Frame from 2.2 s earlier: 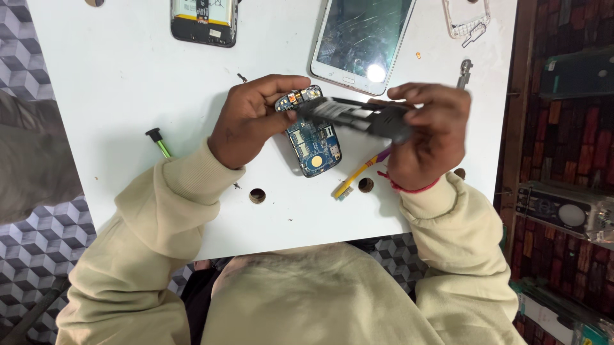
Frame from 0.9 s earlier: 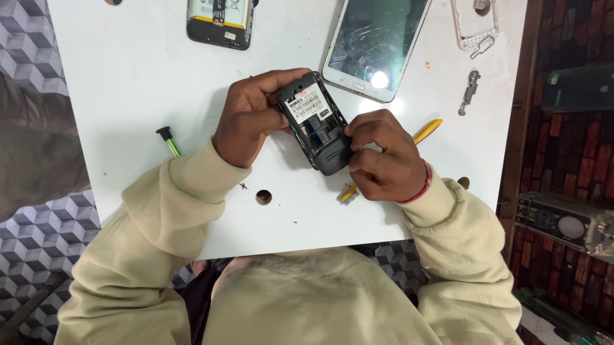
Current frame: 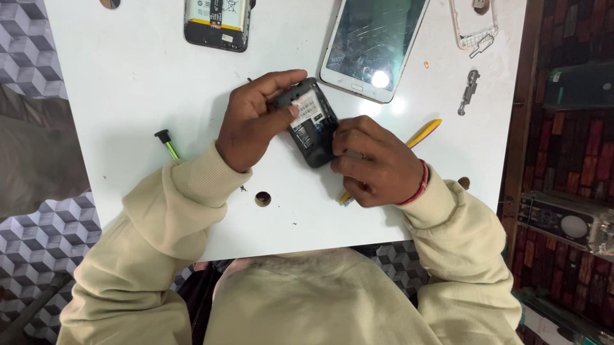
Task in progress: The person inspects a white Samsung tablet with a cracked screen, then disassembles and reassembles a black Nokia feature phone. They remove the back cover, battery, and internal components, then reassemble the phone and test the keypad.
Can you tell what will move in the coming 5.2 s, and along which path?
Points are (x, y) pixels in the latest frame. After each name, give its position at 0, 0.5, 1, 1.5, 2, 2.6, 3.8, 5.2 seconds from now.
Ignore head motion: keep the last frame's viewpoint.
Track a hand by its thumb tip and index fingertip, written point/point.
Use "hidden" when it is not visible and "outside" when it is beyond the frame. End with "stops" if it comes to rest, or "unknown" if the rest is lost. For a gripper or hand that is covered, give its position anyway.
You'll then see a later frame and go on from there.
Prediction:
black Nokia phone: (308, 124) (312, 116) (314, 115) (316, 114) (320, 111) (321, 110) (333, 119) (347, 131)
black phone back housing with white label: (309, 123) (313, 115) (315, 114) (317, 113) (321, 110) (322, 109) (333, 123) (347, 136)
left hand: (293, 109)/(305, 76) (303, 112)/(305, 68) (300, 103)/(300, 68) (289, 96)/(293, 64) (292, 96)/(288, 72) (286, 90)/(294, 72) (299, 121)/(307, 104) (320, 142)/(317, 132)
right hand: (348, 171)/(338, 169) (316, 164)/(327, 112) (332, 162)/(330, 114) (328, 158)/(330, 109) (343, 142)/(352, 88) (348, 136)/(357, 93) (358, 144)/(357, 113) (374, 140)/(360, 124)

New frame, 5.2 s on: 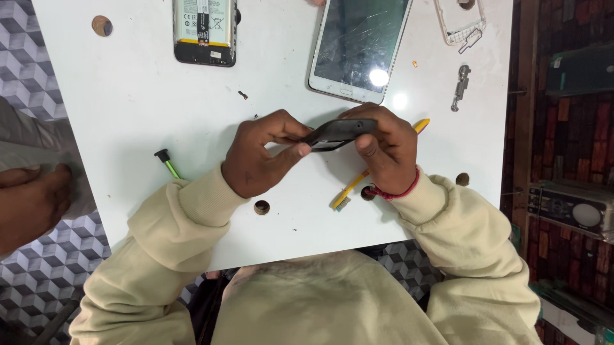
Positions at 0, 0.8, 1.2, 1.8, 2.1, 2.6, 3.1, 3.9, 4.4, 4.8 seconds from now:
black Nokia phone: (336, 134) (319, 156) (317, 143) (336, 154) (338, 153) (340, 152) (337, 150) (336, 145) (325, 148) (318, 148)
black phone back housing with white label: (336, 139) hidden hidden hidden hidden hidden hidden hidden hidden (319, 139)
left hand: (309, 147)/(307, 136) (315, 168)/(318, 167) (314, 169)/(319, 166) (318, 188)/(331, 184) (314, 176)/(322, 175) (326, 198)/(313, 141) (324, 187)/(328, 159) (310, 162)/(319, 154) (310, 160)/(304, 123) (311, 154)/(306, 133)
right hand: (361, 142)/(348, 126) (329, 171)/(328, 160) (321, 192)/(324, 157) (332, 218)/(356, 124) (329, 215)/(345, 147) (327, 215)/(344, 157) (325, 213)/(355, 141) (324, 173)/(359, 114) (336, 155)/(342, 121) (329, 161)/(335, 128)

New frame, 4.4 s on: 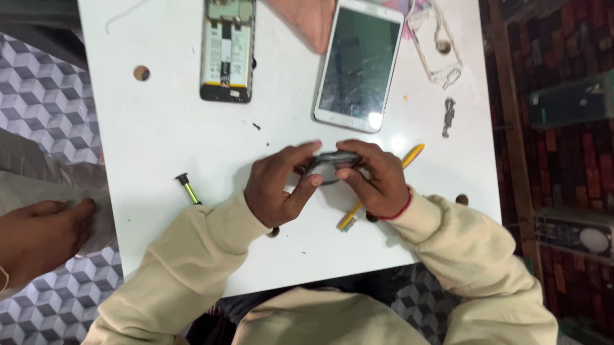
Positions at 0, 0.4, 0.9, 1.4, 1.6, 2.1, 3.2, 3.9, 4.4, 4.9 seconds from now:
black Nokia phone: (331, 167) (325, 167) (323, 175) (326, 179) (326, 182) (320, 186) (323, 190) (322, 186) (325, 181) (335, 213)
black phone back housing with white label: hidden (325, 160) (323, 173) (326, 176) (326, 178) (320, 185) (323, 190) (322, 186) (325, 181) (335, 213)
left hand: (319, 176)/(314, 144) (319, 171)/(315, 154) (324, 184)/(318, 165) (325, 186)/(316, 168) (325, 189)/(315, 173) (333, 210)/(313, 196) (332, 219)/(317, 192) (331, 215)/(315, 193) (323, 199)/(323, 193) (323, 218)/(322, 216)
right hand: (340, 174)/(343, 145) (335, 180)/(339, 151) (330, 185)/(332, 164) (331, 186)/(341, 165) (337, 195)/(338, 169) (330, 207)/(333, 186) (329, 217)/(331, 194) (322, 207)/(331, 196) (320, 218)/(338, 199) (325, 210)/(342, 185)

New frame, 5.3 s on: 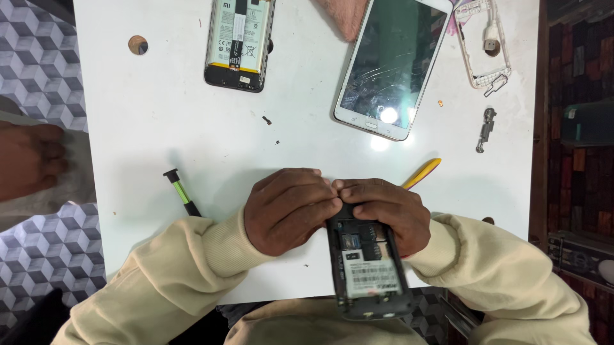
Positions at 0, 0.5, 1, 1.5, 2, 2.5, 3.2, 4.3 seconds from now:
black Nokia phone: (366, 257) (374, 253) (346, 203) (331, 181) (334, 187) (336, 186) (339, 188) (330, 171)
black phone back housing with white label: (366, 257) (374, 253) (346, 203) (331, 181) (334, 187) (336, 186) (339, 182) hidden
left hand: (338, 208)/(337, 201) (329, 206)/(330, 210) (293, 173)/(296, 180) (301, 178)/(299, 191) (319, 194)/(310, 198) (328, 202)/(325, 192) (328, 200)/(324, 173) (323, 172)/(321, 145)
right hand: (343, 227)/(356, 209) (341, 240)/(353, 209) (353, 216)/(389, 192) (348, 210)/(370, 188) (347, 208)/(361, 191) (347, 201)/(361, 186) (352, 194)/(355, 174) (364, 155)/(350, 138)

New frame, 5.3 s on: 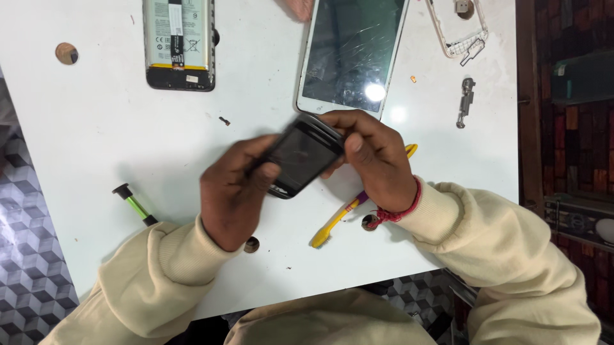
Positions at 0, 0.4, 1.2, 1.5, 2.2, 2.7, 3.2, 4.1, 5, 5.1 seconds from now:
black Nokia phone: (301, 156) (288, 164) (295, 178) (295, 176) (284, 137) (291, 137) (305, 148) (292, 158) (289, 183) (289, 183)
left hand: (274, 167)/(276, 143) (287, 187)/(282, 154) (287, 192)/(288, 188) (294, 189)/(287, 185) (296, 184)/(285, 161) (287, 182)/(286, 148) (277, 192)/(291, 155) (273, 197)/(260, 129) (209, 163)/(208, 168) (129, 154)/(130, 163)
right hand: (348, 144)/(320, 131) (305, 197)/(324, 181) (300, 211)/(310, 184) (301, 203)/(307, 182) (318, 176)/(307, 152) (328, 165)/(312, 147) (326, 187)/(317, 152) (306, 208)/(317, 185) (297, 216)/(297, 189) (300, 215)/(301, 190)

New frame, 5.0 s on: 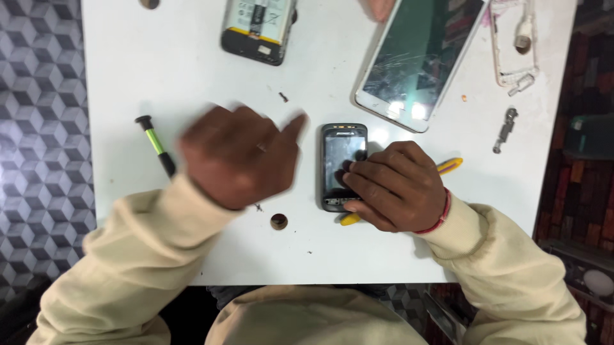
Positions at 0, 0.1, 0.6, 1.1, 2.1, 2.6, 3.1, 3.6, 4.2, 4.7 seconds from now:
black Nokia phone: (343, 168) (343, 168) (343, 168) (343, 168) (343, 168) (343, 168) (343, 168) (331, 157) (336, 138) (327, 131)
green and black screwdriver: (161, 152) (161, 152) (161, 152) (148, 209) (381, 193) (388, 181) (376, 199) (406, 202) (388, 181) (418, 181)
left hand: (277, 129)/(276, 133) (205, 103)/(204, 111) (140, 128)/(104, 107) (144, 180)/(102, 137) (391, 208)/(397, 168) (335, 203)/(357, 150) (334, 207)/(358, 149) (315, 189)/(356, 150) (310, 153)/(335, 109) (321, 157)/(320, 91)
right hand: (341, 202)/(347, 175) (342, 201)/(350, 177) (340, 193)/(348, 175) (339, 193)/(345, 174) (366, 204)/(368, 179) (378, 196)/(411, 158) (364, 208)/(397, 182) (385, 194)/(445, 218) (373, 174)/(404, 182) (392, 177)/(403, 187)

